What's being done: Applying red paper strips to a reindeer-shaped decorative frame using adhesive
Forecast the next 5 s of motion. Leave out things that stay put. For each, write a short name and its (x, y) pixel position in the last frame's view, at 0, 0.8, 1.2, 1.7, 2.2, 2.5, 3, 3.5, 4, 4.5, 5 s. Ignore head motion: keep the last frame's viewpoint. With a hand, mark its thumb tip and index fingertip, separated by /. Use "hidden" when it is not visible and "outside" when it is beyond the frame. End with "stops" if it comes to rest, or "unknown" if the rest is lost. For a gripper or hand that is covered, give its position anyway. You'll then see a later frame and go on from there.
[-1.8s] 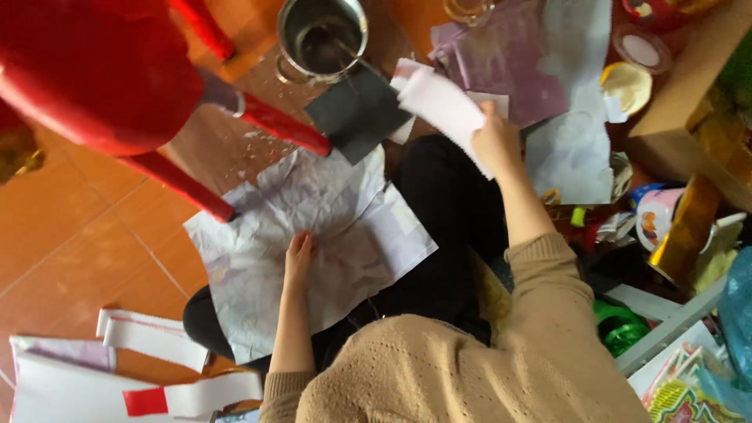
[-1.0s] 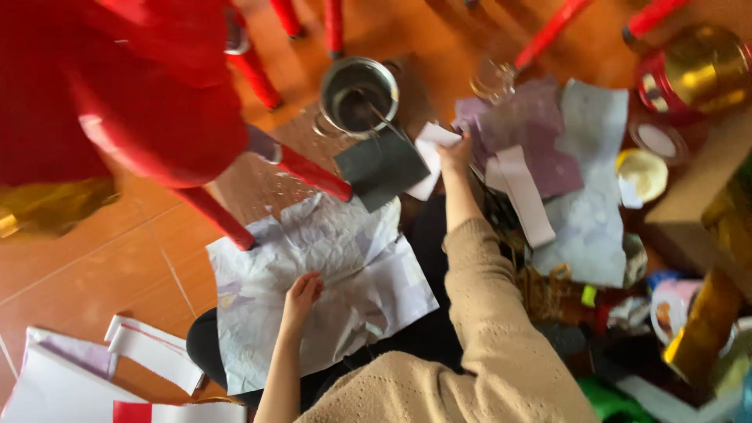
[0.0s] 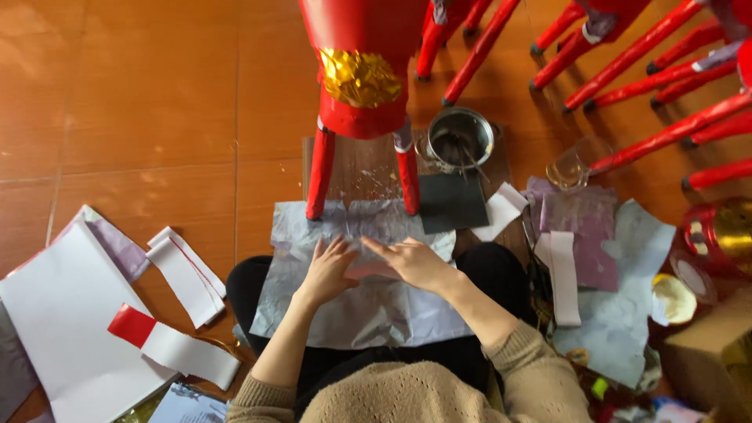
red paper strip with white back: (369, 261) (362, 236) (361, 249) (365, 243) (363, 245) (364, 243) (362, 244) stops
thin glue spreading stick: (461, 159) (461, 159) (473, 151) (462, 213) (367, 231) (386, 269) (389, 290) (381, 248) (383, 229) (383, 227) (396, 242)
left hand: (360, 285)/(362, 259) (362, 238)/(354, 226) (358, 256)/(358, 246) (361, 251)/(360, 242) (363, 258)/(362, 251) (358, 254)/(364, 256) (355, 254)/(362, 258) (357, 251)/(359, 258) (356, 256)/(358, 261) (356, 255)/(356, 257) (359, 253)/(363, 257)
right hand: (386, 262)/(366, 237) (442, 186)/(447, 178) (469, 168)/(467, 172) (478, 248)/(465, 241) (391, 251)/(377, 242) (404, 290)/(394, 280) (408, 319)/(401, 308) (399, 277)/(389, 262) (399, 257)/(386, 244) (403, 257)/(389, 243) (405, 261)/(396, 243)

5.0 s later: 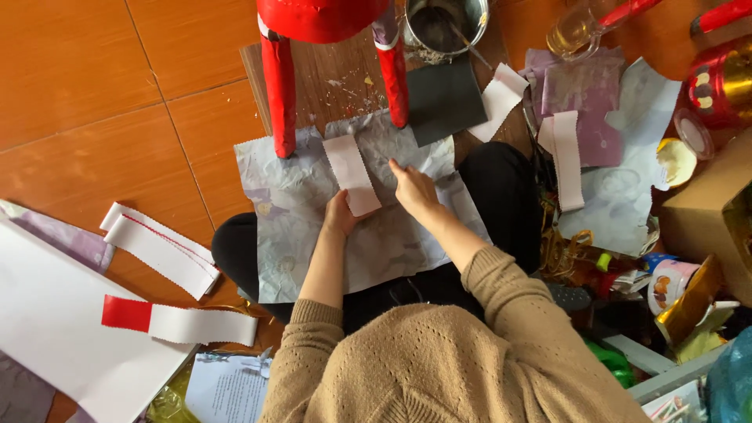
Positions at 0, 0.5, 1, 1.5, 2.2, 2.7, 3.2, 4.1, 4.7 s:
red paper strip with white back: (351, 174) (344, 132) (349, 121) (354, 76) outside hidden hidden hidden hidden
thin glue spreading stick: (389, 160) (433, 187) hidden hidden hidden (501, 63) stops
left hand: (349, 180)/(352, 181) (322, 133)/(337, 128) (322, 121)/(343, 115) (271, 69)/(262, 38) outside outside outside outside unknown
right hand: (405, 181)/(390, 162) (450, 193)/(438, 177) (427, 95)/(422, 59) (464, 97)/(460, 84) outside outside outside outside outside

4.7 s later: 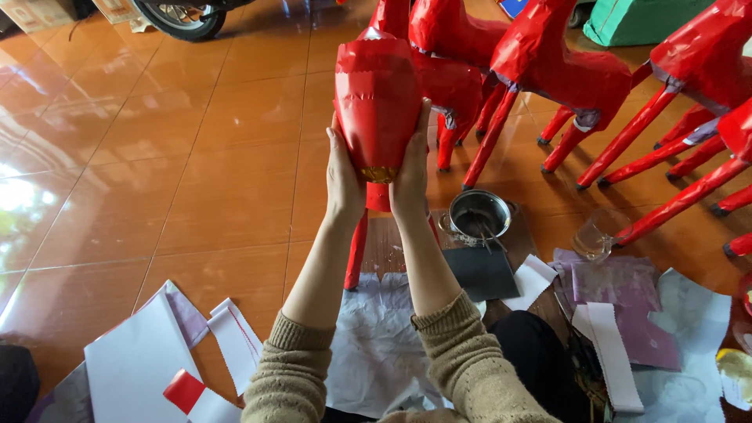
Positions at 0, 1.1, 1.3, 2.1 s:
left hand: (329, 124)/(338, 105) (324, 136)/(378, 136) (313, 134)/(346, 112) (377, 172)/(380, 158)
right hand: (417, 124)/(426, 94) (416, 154)/(417, 121) (434, 146)/(440, 108) (399, 183)/(398, 183)

